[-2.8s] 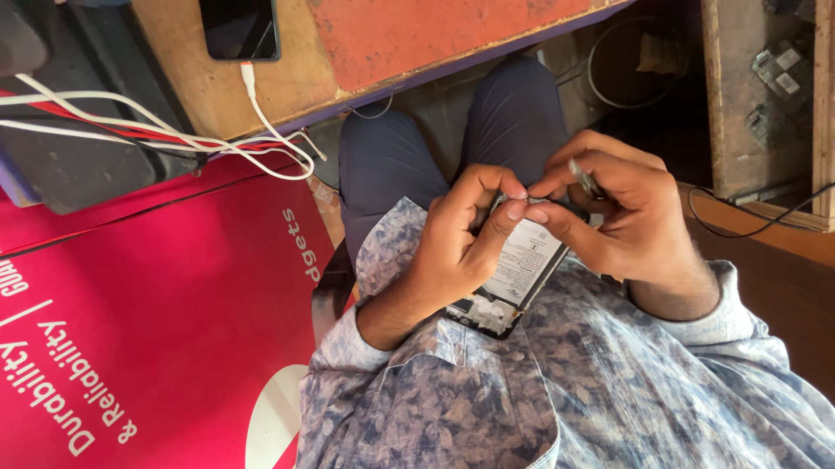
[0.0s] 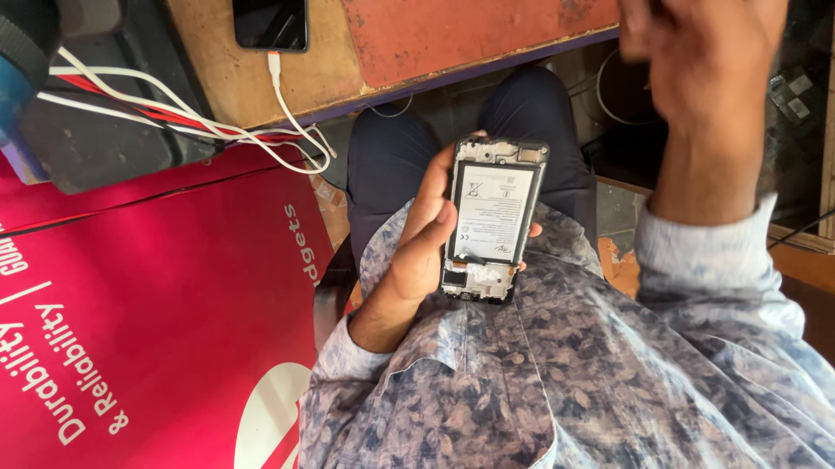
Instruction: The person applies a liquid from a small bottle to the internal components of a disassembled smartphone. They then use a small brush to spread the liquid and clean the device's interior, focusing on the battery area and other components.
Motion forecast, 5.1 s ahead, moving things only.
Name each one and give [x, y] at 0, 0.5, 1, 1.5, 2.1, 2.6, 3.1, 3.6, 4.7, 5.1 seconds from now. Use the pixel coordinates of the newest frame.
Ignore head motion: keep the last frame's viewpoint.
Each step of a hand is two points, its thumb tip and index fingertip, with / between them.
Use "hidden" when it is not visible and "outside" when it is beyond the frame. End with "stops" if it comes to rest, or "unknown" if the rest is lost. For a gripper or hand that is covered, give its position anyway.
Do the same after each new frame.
disassembled smartphone: [493, 219] [533, 211] [513, 229] [524, 247] [524, 237] [520, 245] [520, 237] [523, 244] [522, 253] [516, 251]
black tweezers: hidden [653, 109] [722, 135] [731, 238] [715, 268] [704, 279] [674, 286] [718, 227] [714, 209] [704, 187]
left hand: [445, 208]/[477, 137] [449, 169]/[535, 126] [526, 212]/[510, 137] [539, 222]/[522, 159] [541, 220]/[515, 164] [531, 203]/[520, 143] [531, 204]/[512, 148] [530, 208]/[518, 147] [534, 202]/[536, 156] [525, 204]/[544, 181]

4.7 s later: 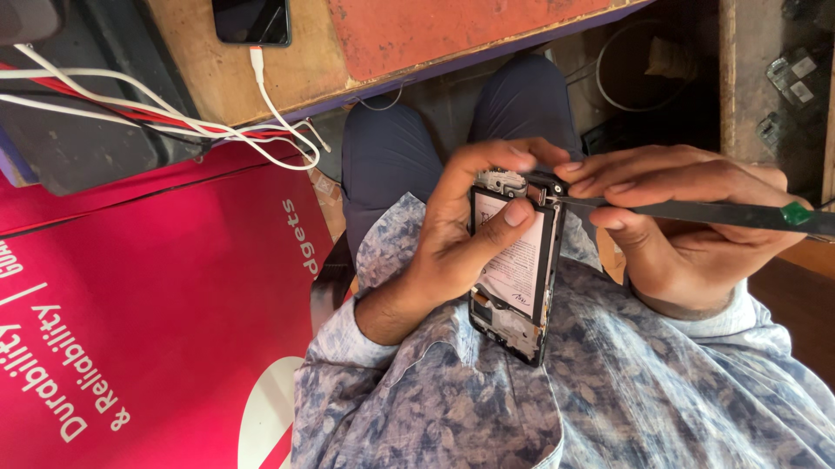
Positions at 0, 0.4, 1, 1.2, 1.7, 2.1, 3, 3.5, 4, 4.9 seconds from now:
disassembled smartphone: [515, 263] [509, 260] [517, 263] [521, 246] [523, 227] [517, 223] [506, 217] [485, 231] [472, 214] [524, 143]
black tweezers: [711, 214] [699, 190] [722, 169] [717, 215] [617, 191] [697, 126] [660, 130] hidden hidden [637, 175]
left hand: [524, 210]/[524, 162] [515, 210]/[533, 187] [525, 210]/[535, 191] [526, 203]/[540, 183] [517, 197]/[498, 130] [508, 192]/[485, 128] [525, 185]/[519, 179] [480, 190]/[479, 195] [443, 170]/[457, 178] [370, 95]/[361, 78]
right hand: [597, 207]/[618, 184] [579, 203]/[595, 181] [679, 183]/[681, 156] [632, 194]/[630, 182] [545, 178]/[563, 169] [613, 163]/[602, 154] [579, 164]/[572, 166] unknown

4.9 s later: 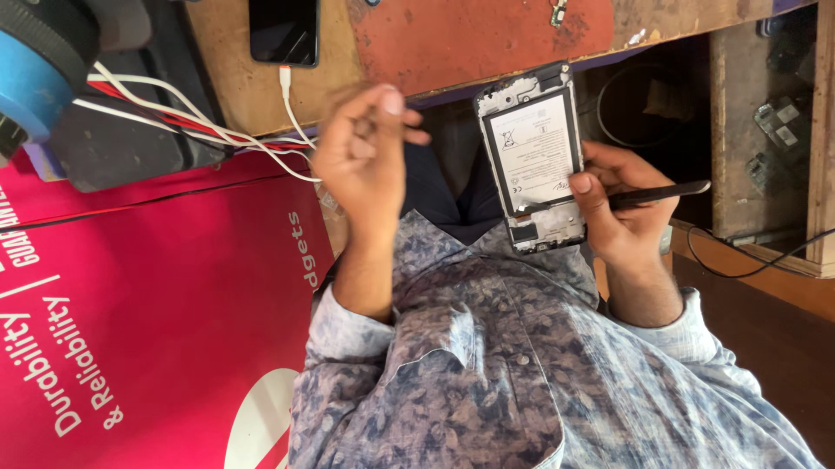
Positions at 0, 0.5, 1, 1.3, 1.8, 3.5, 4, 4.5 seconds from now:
disassembled smartphone: [534, 159] [523, 157] [513, 136] [544, 182] [544, 191] [447, 194] [449, 187] [449, 181]
black tweezers: [639, 197] [655, 159] [666, 151] [672, 145] [653, 136] hidden hidden hidden
left hand: [396, 97]/[388, 81] [429, 152]/[459, 133] [471, 165]/[467, 126] [493, 214]/[510, 180] [522, 227]/[532, 188] [467, 208]/[441, 171] [464, 201]/[441, 162] [480, 200]/[440, 158]
right hand: [578, 175]/[582, 149] [572, 165]/[566, 141] [600, 154]/[586, 151] [598, 148]/[598, 162] [592, 151]/[587, 157] unknown

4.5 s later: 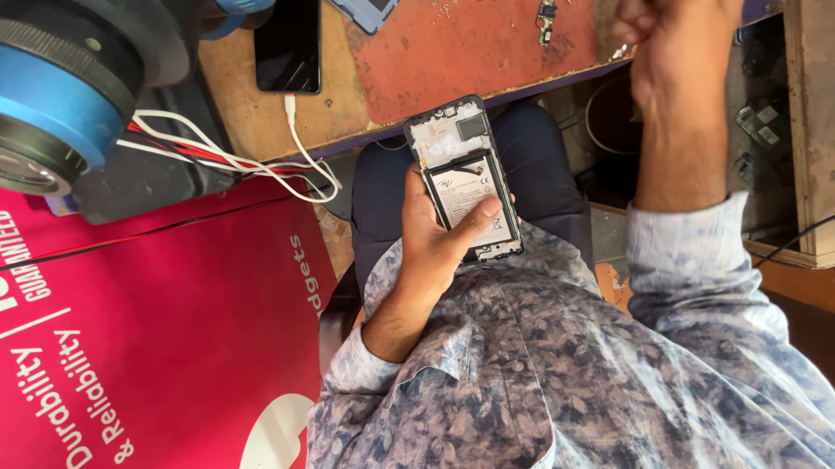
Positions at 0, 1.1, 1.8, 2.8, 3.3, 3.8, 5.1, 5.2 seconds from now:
disassembled smartphone: [465, 180] [479, 149] [479, 145] [481, 154] [475, 149] [483, 170] [470, 148] [471, 147]
silver metal pry tool: hidden [665, 240] [583, 245] [660, 198] [650, 138] [667, 148] [559, 232] [555, 240]
left hand: [496, 201]/[455, 156] [534, 181]/[468, 132] [528, 175]/[465, 136] [536, 184]/[474, 127] [525, 173]/[471, 124] [530, 217]/[490, 135] [525, 173]/[476, 128] [526, 171]/[476, 128]
right hand: outside [565, 190]/[602, 186] [534, 182]/[567, 198] [623, 183]/[647, 171] [697, 136]/[678, 134] [726, 142]/[713, 142] [562, 250]/[576, 270] [556, 251]/[565, 274]

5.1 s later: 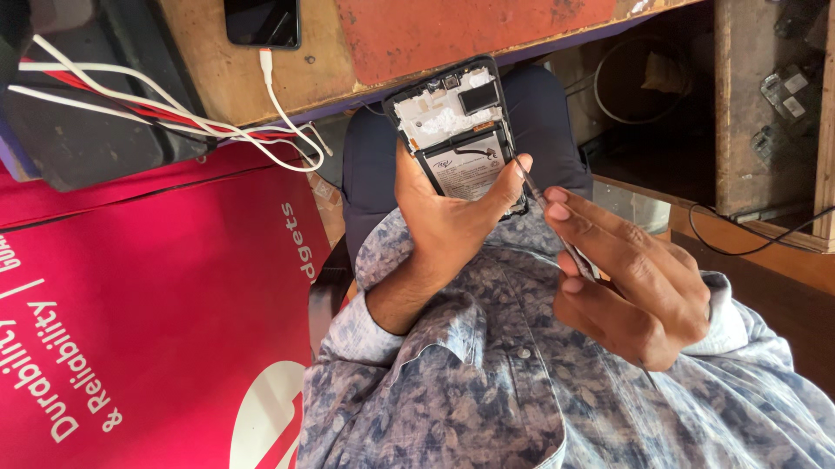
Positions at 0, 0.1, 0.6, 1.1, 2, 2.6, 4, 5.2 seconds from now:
disassembled smartphone: [458, 141] [459, 139] [466, 138] [484, 145] [479, 159] [479, 160] [485, 148] [479, 18]
silver metal pry tool: [558, 224] [554, 234] [600, 192] [625, 270] [684, 170] [649, 230] [686, 195] [657, 81]
left hand: [518, 163]/[462, 119] [519, 160]/[462, 119] [527, 166]/[472, 114] [546, 180]/[491, 136] [546, 193]/[489, 134] [544, 190]/[483, 143] [534, 201]/[476, 118] [488, 37]/outside
right hand: [562, 244]/[579, 264] [556, 246]/[567, 270] [624, 214]/[637, 210] [564, 183]/[570, 181] [588, 162]/[600, 158] [560, 204]/[570, 181] [578, 160]/[580, 161] [557, 53]/[559, 53]

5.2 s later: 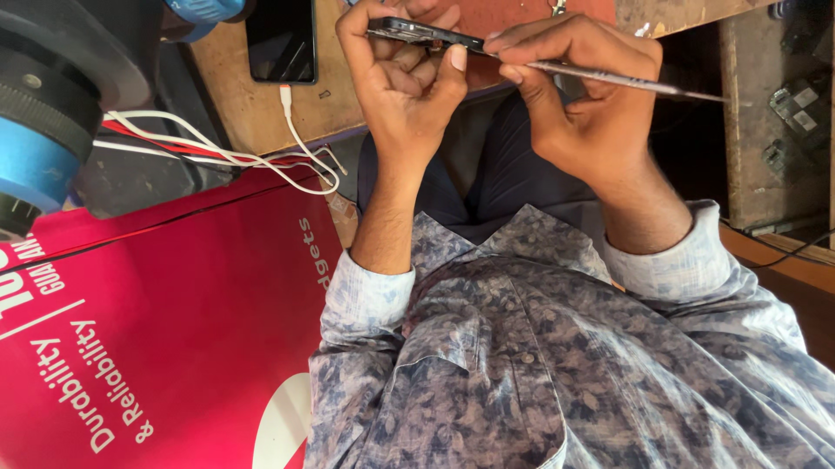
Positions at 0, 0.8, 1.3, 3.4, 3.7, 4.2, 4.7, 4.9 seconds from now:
disassembled smartphone: [446, 38] [444, 26] [453, 20] [446, 23] [453, 23] [457, 23] [454, 26] [447, 28]
silver metal pry tool: [607, 77] [585, 121] [570, 168] [595, 106] [654, 45] [604, 23] [627, 103] [614, 150]
left hand: [458, 54]/[395, 16] [457, 43]/outside [464, 38]/outside [472, 28]/outside [481, 24]/outside [482, 30]/outside [475, 33]/outside [468, 28]/outside
right hand: [513, 60]/[513, 60] [497, 60]/[507, 63] [505, 55]/[511, 70] [519, 27]/[527, 26] [534, 21]/[546, 12] [536, 14]/[542, 6] [527, 35]/[529, 38] [520, 44]/[531, 56]

